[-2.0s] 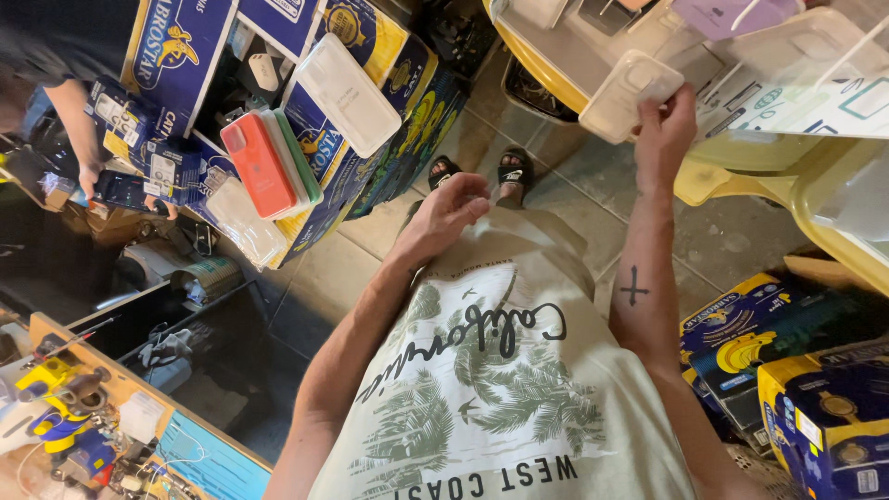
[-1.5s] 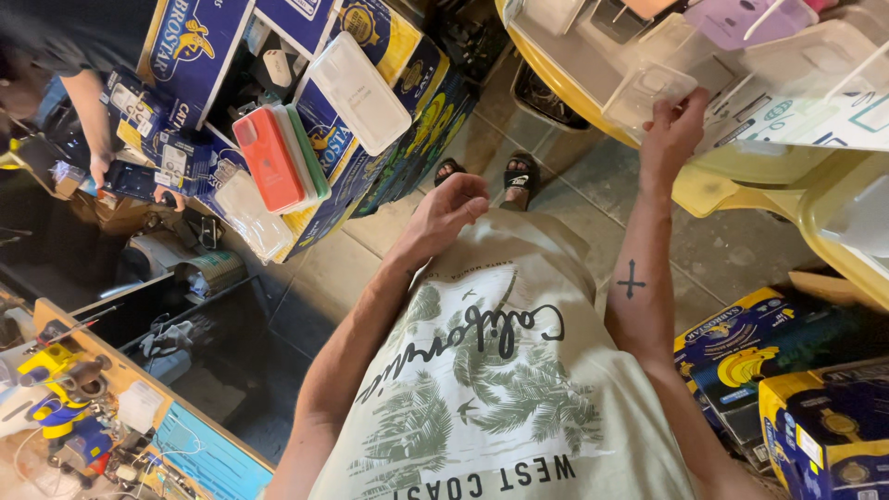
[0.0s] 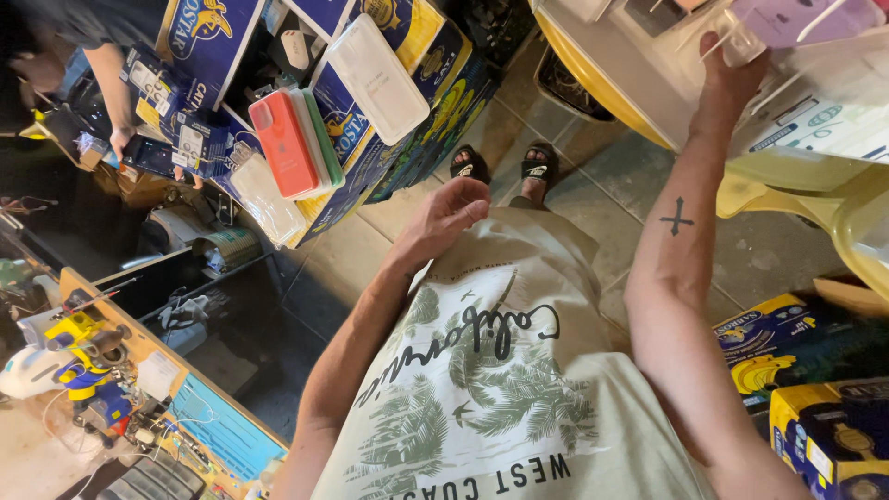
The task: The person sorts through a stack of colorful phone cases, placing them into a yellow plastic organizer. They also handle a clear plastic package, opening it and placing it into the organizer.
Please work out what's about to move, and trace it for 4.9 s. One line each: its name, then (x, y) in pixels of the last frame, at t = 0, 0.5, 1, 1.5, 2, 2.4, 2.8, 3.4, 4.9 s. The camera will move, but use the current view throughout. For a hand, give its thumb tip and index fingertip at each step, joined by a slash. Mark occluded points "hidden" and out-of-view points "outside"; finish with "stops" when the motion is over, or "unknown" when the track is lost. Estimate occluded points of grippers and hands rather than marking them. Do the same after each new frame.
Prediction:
right hand: (712, 16)/(786, 6) (690, 52)/(735, 65) (642, 34)/(664, 8) outside outside (626, 3)/outside outside (615, 46)/(625, 20) (734, 17)/(787, 19)

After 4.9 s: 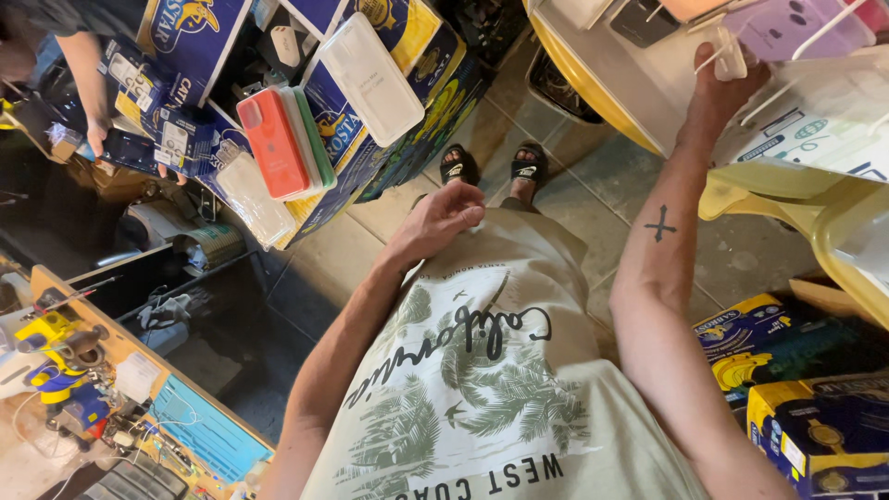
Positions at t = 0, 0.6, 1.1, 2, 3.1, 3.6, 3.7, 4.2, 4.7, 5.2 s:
clear phone case: (720, 54) (718, 48) (656, 59) stops
clear phone case in plastic wrapper: (254, 199) (254, 199) (254, 199) (263, 203) (236, 226) (247, 208) (246, 209) (247, 206) (230, 205) (228, 213)
left hand: (484, 219)/(484, 211) (481, 215)/(484, 206) (392, 194)/(398, 186) (284, 228)/(281, 237) (253, 242)/(258, 240) (280, 269)/(280, 269) (281, 263)/(280, 264) (286, 263)/(283, 262) (285, 266)/(281, 266) (279, 270)/(272, 271)
right hand: (723, 28)/(773, 32) (710, 35)/(794, 15) (658, 103)/(702, 90) (499, 192)/(502, 172) (253, 178)/(279, 176) (245, 150)/(284, 151) (240, 157)/(284, 162) (235, 148)/(286, 153) (192, 167)/(250, 169) (213, 152)/(248, 172)

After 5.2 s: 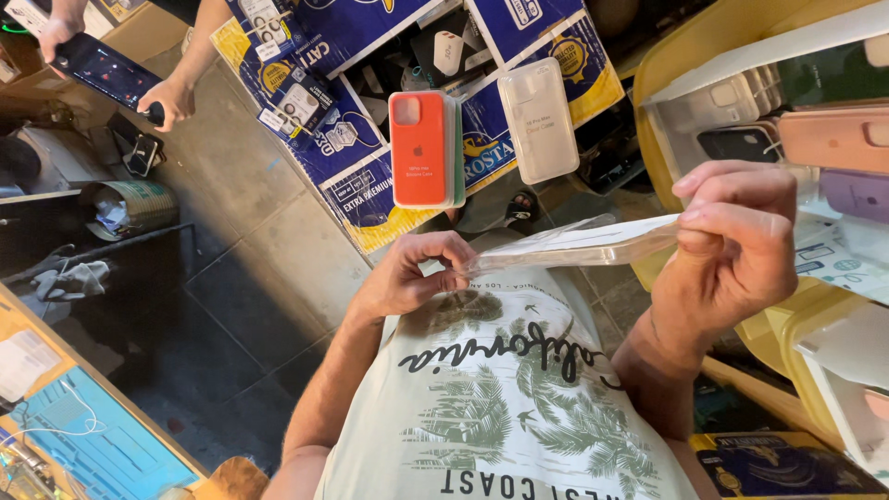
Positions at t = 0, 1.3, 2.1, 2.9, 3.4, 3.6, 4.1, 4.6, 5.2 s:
clear phone case in plastic wrapper: (581, 244) (603, 297) (576, 273) (572, 273) (572, 273) (571, 279) (567, 237) (579, 241) (568, 233)
left hand: (471, 289)/(463, 289) (551, 383)/(588, 253) (499, 332)/(592, 299) (510, 322)/(591, 317) (510, 324)/(591, 315) (507, 322)/(596, 302) (531, 287)/(510, 277) (549, 262)/(561, 224) (531, 252)/(538, 217)
right hand: (709, 208)/(695, 228) (711, 272)/(706, 264) (684, 211)/(678, 214) (668, 210)/(671, 213) (647, 218)/(668, 212) (637, 294)/(662, 183) (598, 229)/(636, 172) (579, 259)/(633, 202) (621, 267)/(651, 260)

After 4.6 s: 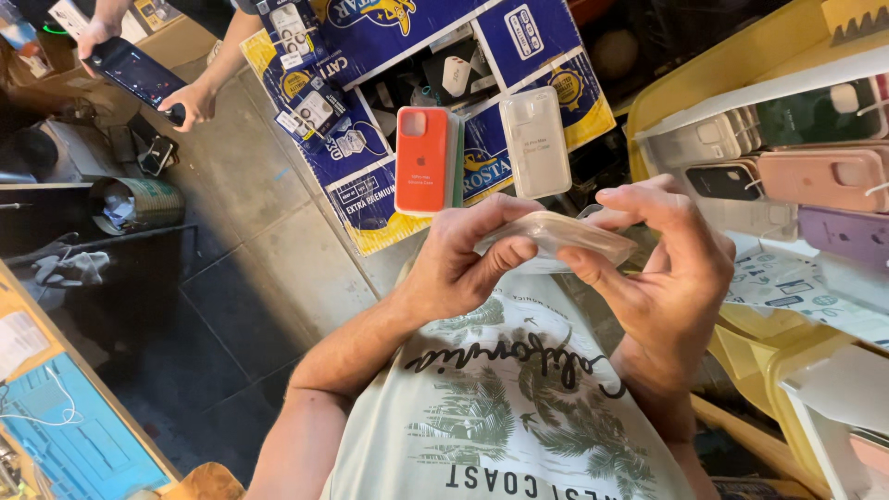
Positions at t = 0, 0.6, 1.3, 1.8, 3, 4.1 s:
clear phone case in plastic wrapper: (558, 239) (548, 228) (451, 260) (371, 251) (352, 226) (549, 257)
left hand: (530, 256)/(544, 226) (513, 244)/(523, 216) (443, 245)/(455, 242) (363, 261)/(352, 224) (297, 259)/(308, 268) (461, 256)/(467, 269)
right hand: (557, 255)/(607, 205) (592, 258)/(621, 256) (455, 243)/(475, 255) (362, 253)/(387, 237) (395, 109)/(385, 100) (509, 328)/(524, 188)

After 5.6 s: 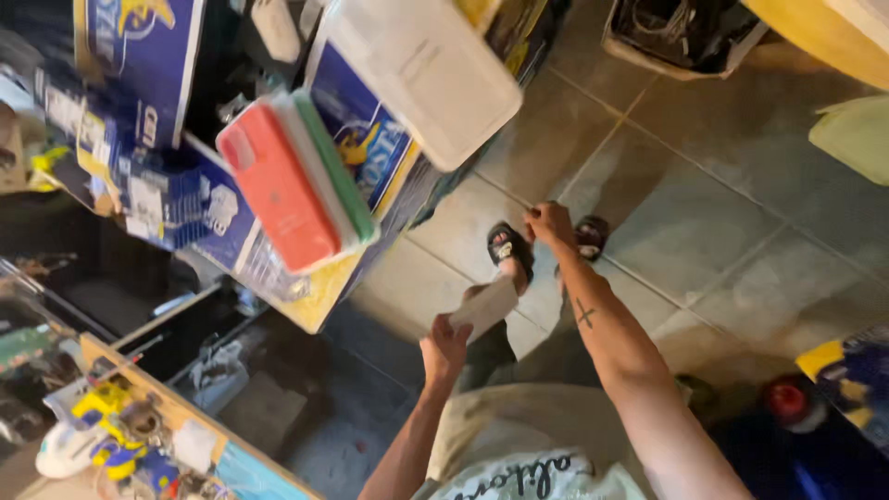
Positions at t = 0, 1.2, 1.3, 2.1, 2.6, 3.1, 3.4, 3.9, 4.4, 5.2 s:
clear phone case in plastic wrapper: (483, 308) (456, 258) (451, 261) (415, 497) outside outside outside outside outside (692, 404)
left hand: (473, 330)/(458, 336) (444, 273)/(430, 276) (437, 283)/(426, 278) (380, 481)/(370, 459) outside outside outside outside outside (639, 445)/(662, 292)
right hand: (520, 221)/(526, 232) (516, 155)/(521, 151) (509, 138)/(522, 144) outside/(582, 486) outside outside outside outside outside (674, 434)/(708, 393)

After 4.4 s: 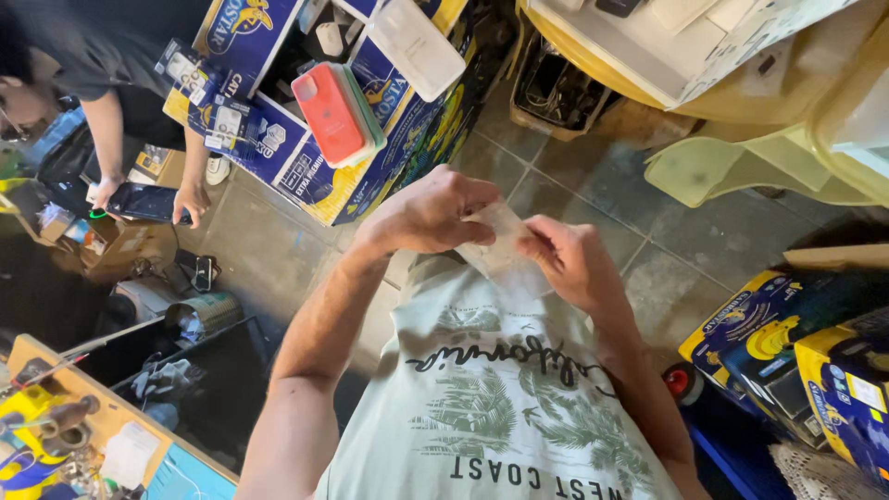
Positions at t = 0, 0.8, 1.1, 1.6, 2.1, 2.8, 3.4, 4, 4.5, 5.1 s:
clear phone case in plastic wrapper: (506, 250) (543, 132) (573, 116) (640, 71) (643, 74) (645, 74) (616, 58) (643, 16) (620, 3) outside
left hand: (496, 245)/(487, 234) (521, 109)/(527, 84) (563, 115)/(557, 102) (546, 84)/(539, 76) (510, 112)/(509, 116) (511, 124)/(511, 127) (497, 124)/(498, 129) (583, 83)/(586, 88) (493, 156)/(497, 162) (488, 157)/(491, 161)
right hand: (517, 254)/(522, 247) (542, 157)/(554, 144) (608, 97)/(632, 43) (663, 64)/(678, 53) (678, 64)/(682, 38) (669, 69)/(681, 45) (636, 55)/(645, 33) (655, 26)/(661, 5) outside (637, 12)/(633, 28)

